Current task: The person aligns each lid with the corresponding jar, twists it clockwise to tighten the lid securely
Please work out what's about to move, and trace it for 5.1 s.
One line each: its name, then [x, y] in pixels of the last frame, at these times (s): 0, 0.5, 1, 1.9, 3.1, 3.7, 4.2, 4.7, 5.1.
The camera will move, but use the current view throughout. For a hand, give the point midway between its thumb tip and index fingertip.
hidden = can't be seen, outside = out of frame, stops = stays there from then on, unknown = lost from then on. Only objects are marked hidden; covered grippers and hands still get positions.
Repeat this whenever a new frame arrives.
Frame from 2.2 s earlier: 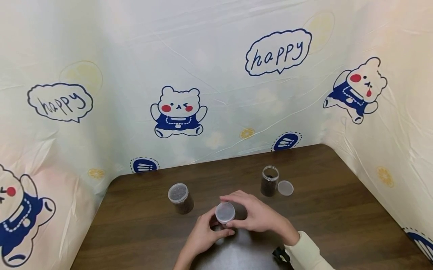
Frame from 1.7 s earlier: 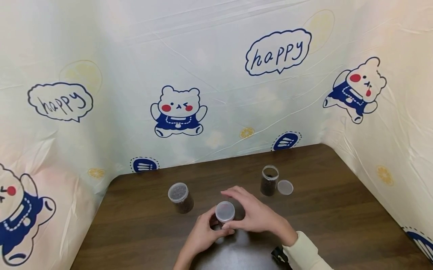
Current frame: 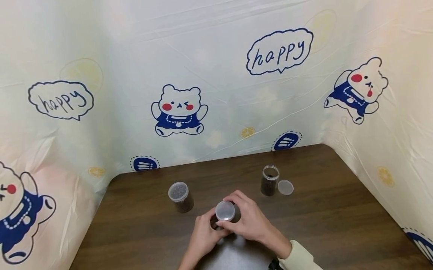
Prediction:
clear jar of brown beans: [225, 218] [224, 218] [226, 202] [226, 185] stops
round translucent lid: [225, 210] [225, 210] [226, 193] [226, 177] stops
left hand: [224, 222] [222, 221] [222, 205] [222, 187] [220, 182] [227, 172] [252, 175] [261, 177] [265, 178]
right hand: [213, 214] [216, 216] [217, 199] [219, 180] [222, 176] [237, 168] [268, 162] [277, 176] [275, 186]

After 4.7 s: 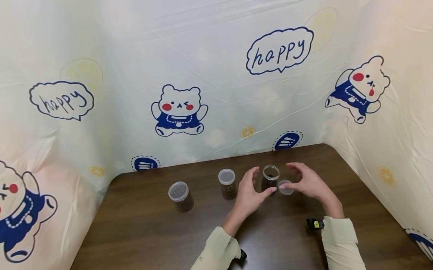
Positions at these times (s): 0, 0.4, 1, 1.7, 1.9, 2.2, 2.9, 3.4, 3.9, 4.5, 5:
clear jar of dark contents: [270, 179] [270, 178] [270, 178] [266, 182] [263, 188] [251, 200] [232, 212] stops
round translucent lid: [286, 187] [286, 187] [285, 187] [282, 185] [279, 187] [266, 198] [254, 215] [254, 216] [254, 216] [253, 205] [252, 203]
left hand: [261, 177] [266, 178] [266, 178] [262, 182] [259, 189] [248, 200] [230, 213] stops
right hand: [278, 176] [276, 186] [277, 188] [273, 186] [269, 189] [258, 202] [246, 218] [246, 217] [248, 221] [245, 207] [242, 205]

